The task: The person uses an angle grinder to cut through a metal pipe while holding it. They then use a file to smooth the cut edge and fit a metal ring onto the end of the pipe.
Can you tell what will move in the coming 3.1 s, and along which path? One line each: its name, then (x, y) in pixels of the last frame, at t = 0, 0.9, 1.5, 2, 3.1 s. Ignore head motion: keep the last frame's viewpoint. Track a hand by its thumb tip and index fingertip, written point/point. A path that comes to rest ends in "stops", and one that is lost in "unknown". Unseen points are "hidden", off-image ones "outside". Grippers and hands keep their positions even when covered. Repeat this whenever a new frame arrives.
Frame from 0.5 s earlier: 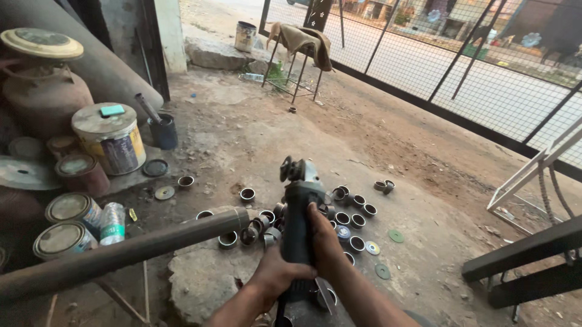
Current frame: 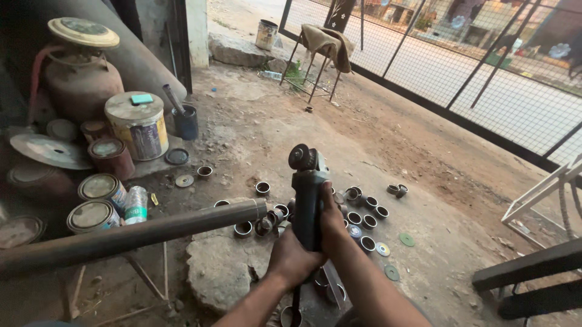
black angle grinder: (308, 207) (304, 239) (301, 241) stops
left hand: (328, 254)/(315, 241) (201, 239)/(204, 202) (171, 228)/(178, 220) (173, 234)/(177, 223) (172, 233)/(178, 222)
right hand: (330, 181)/(301, 191) (288, 236)/(295, 228) (284, 236)/(295, 234) stops

